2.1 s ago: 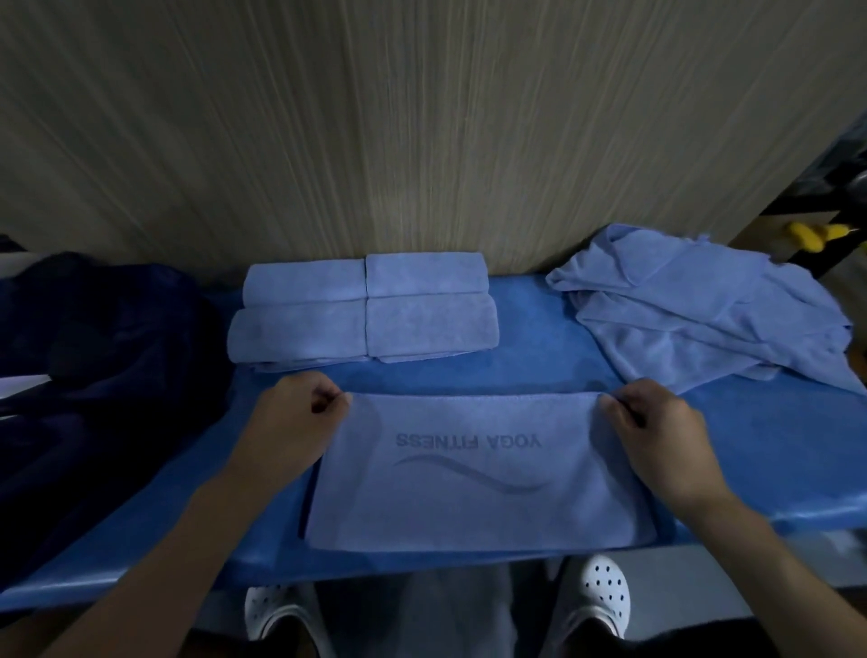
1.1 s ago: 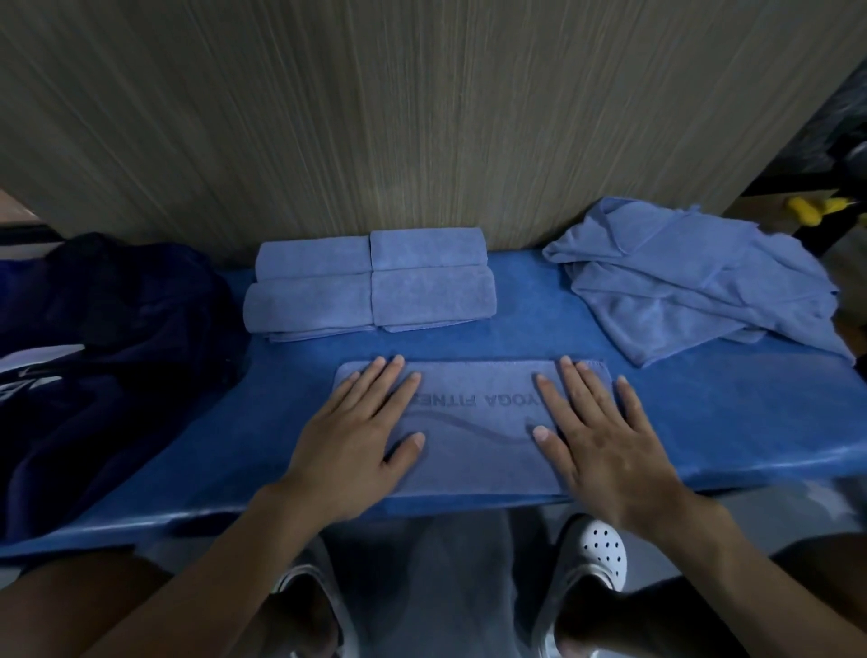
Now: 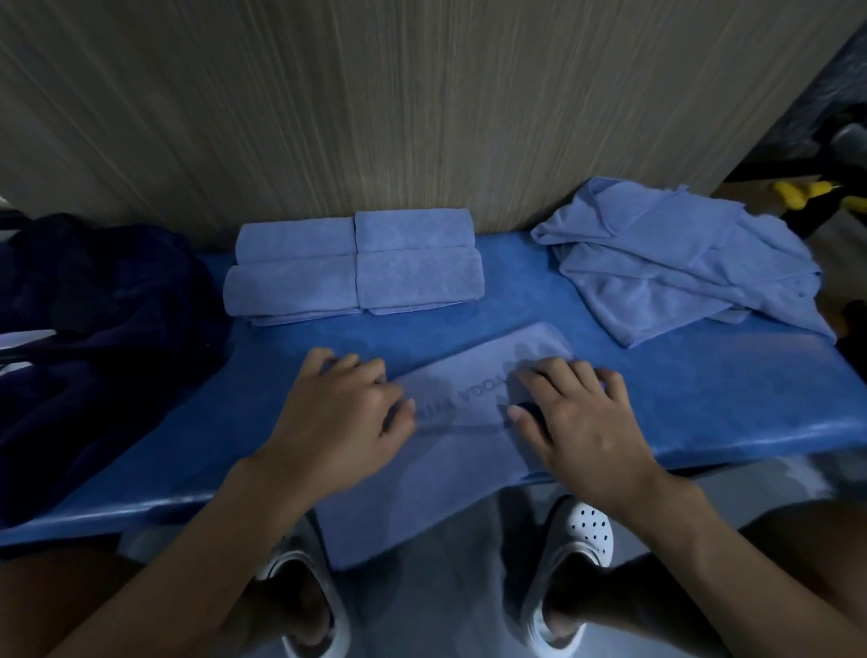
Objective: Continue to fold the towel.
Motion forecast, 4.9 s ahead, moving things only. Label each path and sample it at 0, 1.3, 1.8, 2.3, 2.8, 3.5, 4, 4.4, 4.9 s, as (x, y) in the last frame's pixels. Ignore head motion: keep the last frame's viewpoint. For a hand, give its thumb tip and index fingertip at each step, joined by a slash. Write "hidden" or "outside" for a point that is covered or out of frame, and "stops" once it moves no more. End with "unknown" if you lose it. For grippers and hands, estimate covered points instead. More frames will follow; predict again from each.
light blue yoga fitness towel: (454, 437) (438, 424) (437, 419) (438, 417) (439, 433) (439, 433) (440, 434) (440, 428) (437, 419)
left hand: (404, 399)/(383, 414) (373, 358)/(351, 352) (378, 359)/(368, 362) (372, 339)/(376, 338) (386, 388)/(394, 378) (389, 400)/(382, 395) (404, 396)/(393, 351) (407, 399)/(394, 346) (416, 380)/(407, 366)
right hand: (516, 407)/(528, 385) (467, 351)/(490, 357) (462, 354)/(478, 351) (471, 339)/(469, 323) (502, 380)/(495, 374) (478, 396)/(497, 392) (475, 396)/(481, 323) (470, 403)/(484, 350) (468, 389)/(482, 362)

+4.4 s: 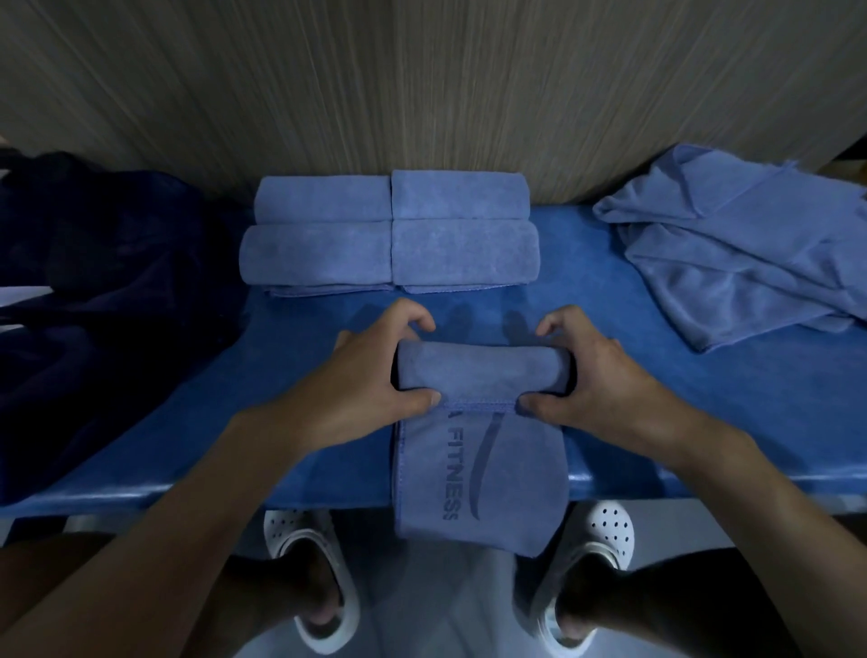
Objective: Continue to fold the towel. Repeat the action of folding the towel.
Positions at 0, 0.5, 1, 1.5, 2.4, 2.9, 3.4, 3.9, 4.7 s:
light blue yoga fitness towel: (481, 434) (483, 428) (483, 443) (485, 387) (489, 423) (406, 296) (311, 190) (312, 195) (301, 194)
light blue yoga fitness towel: (745, 210) (745, 210) (745, 210) (745, 210) (745, 210) (745, 210) (745, 210) (745, 210) (720, 220)
left hand: (443, 396)/(432, 334) (461, 380)/(448, 360) (458, 419)/(447, 369) (450, 376)/(445, 335) (463, 437)/(430, 374) (360, 294)/(297, 262) (263, 190)/(245, 181) (272, 198)/(253, 176) (668, 210)/(675, 174)
right hand: (515, 405)/(535, 345) (520, 394)/(535, 360) (536, 423)/(535, 358) (530, 376)/(544, 337) (525, 441)/(530, 363) (456, 299)/(501, 268) (353, 184)/(382, 141) (346, 203)/(373, 159) (758, 248)/(771, 232)

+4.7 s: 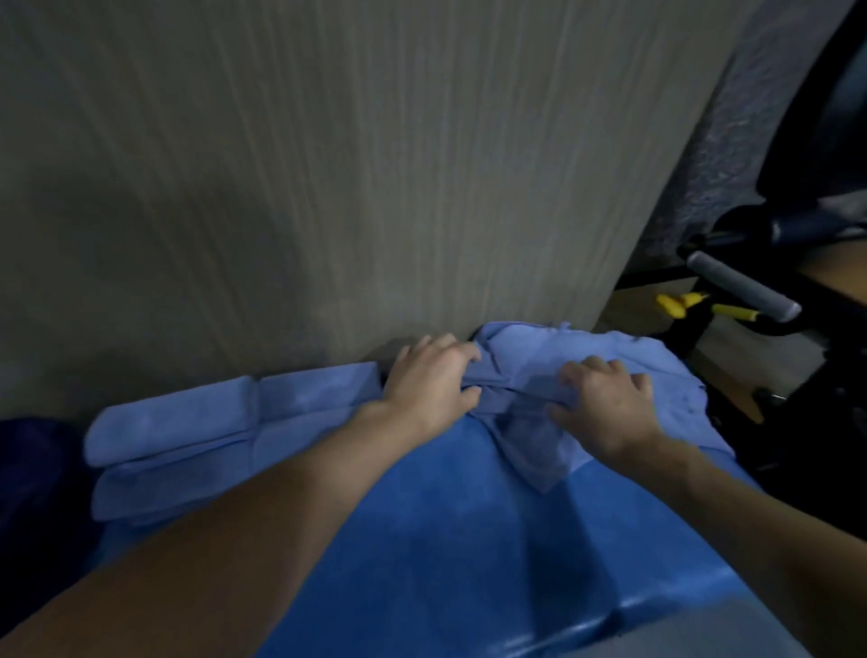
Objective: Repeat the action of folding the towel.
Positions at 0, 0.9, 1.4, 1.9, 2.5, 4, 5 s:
light blue yoga fitness towel: (542, 369) (515, 344) (417, 468) (388, 525) (379, 505) (295, 498) (351, 470)
left hand: (476, 383)/(477, 353) (454, 269)/(436, 303) (215, 355)/(171, 406) (246, 587)/(228, 612) (191, 514)/(180, 559) outside outside
right hand: (552, 398)/(559, 383) (626, 319)/(629, 326) (565, 344)/(569, 352) (491, 547)/(513, 565) (495, 503)/(504, 518) (539, 434)/(519, 439) (605, 326)/(604, 373)

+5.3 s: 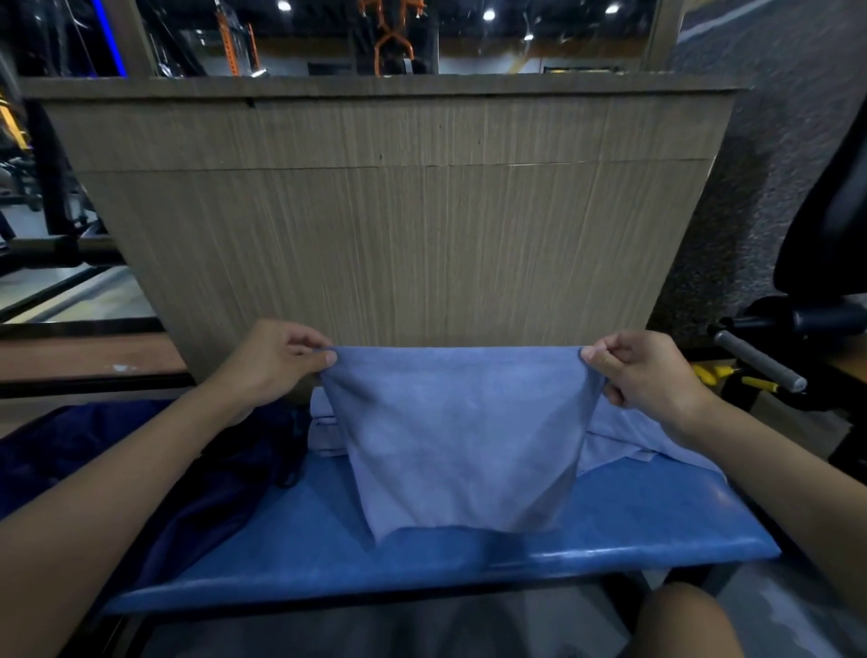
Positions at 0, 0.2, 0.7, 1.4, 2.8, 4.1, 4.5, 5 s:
light blue yoga fitness towel: (465, 437) (464, 435) (447, 396) (442, 521) (444, 529) (445, 524) (442, 513) (447, 478)
left hand: (334, 357)/(337, 353) (335, 360)/(337, 366) (329, 336)/(334, 340) (352, 515)/(334, 546) (377, 477)/(380, 481) (368, 479)/(366, 480) (358, 463)/(354, 461) (339, 406)/(337, 402)
right hand: (585, 348)/(593, 365) (585, 355)/(594, 372) (583, 347)/(584, 357) (548, 522)/(553, 535) (504, 488)/(509, 483) (508, 481)/(510, 479) (526, 472)/(530, 470) (565, 412)/(571, 413)

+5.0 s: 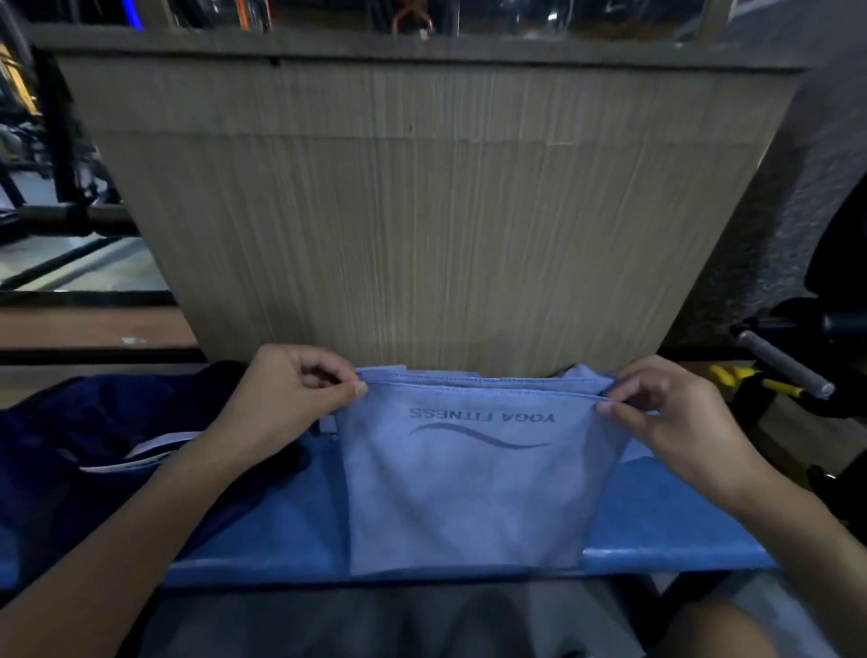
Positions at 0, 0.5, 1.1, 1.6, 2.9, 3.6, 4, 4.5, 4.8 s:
light blue yoga fitness towel: (474, 472) (492, 456) (502, 442) (495, 443) (485, 502) (472, 522) (469, 529) stops
left hand: (362, 391)/(361, 387) (361, 363)/(348, 367) (353, 324)/(364, 338) (331, 319)/(326, 328) (351, 394)/(350, 403) (343, 532)/(345, 530) (354, 502)/(351, 518) (370, 468)/(363, 487) (373, 466)/(365, 485)
right hand: (599, 408)/(607, 410) (629, 377)/(651, 376) (656, 345)/(662, 354) (665, 340)/(673, 348) (629, 409)/(635, 420) (609, 554)/(611, 557) (587, 518)/(590, 522) (547, 476)/(550, 481) (546, 475)/(551, 480)

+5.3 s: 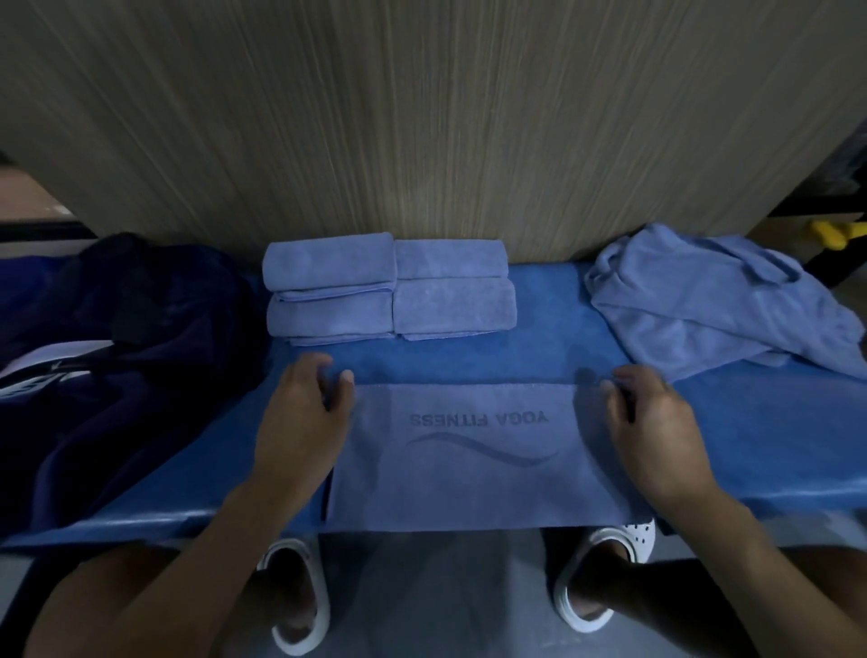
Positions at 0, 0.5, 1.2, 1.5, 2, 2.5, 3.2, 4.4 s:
left hand: (347, 373)/(340, 369) (424, 445)/(422, 389) (416, 449)/(417, 398) (424, 446)/(421, 387) (439, 445)/(429, 421) (437, 461)/(432, 429) (412, 376)/(391, 377) (411, 393)/(429, 381)
right hand: (606, 382)/(612, 380) (545, 445)/(548, 407) (545, 436)/(552, 399) (541, 436)/(553, 403) (540, 444)/(550, 418) (501, 452)/(504, 417) (501, 377)/(524, 379) (533, 387)/(529, 383)

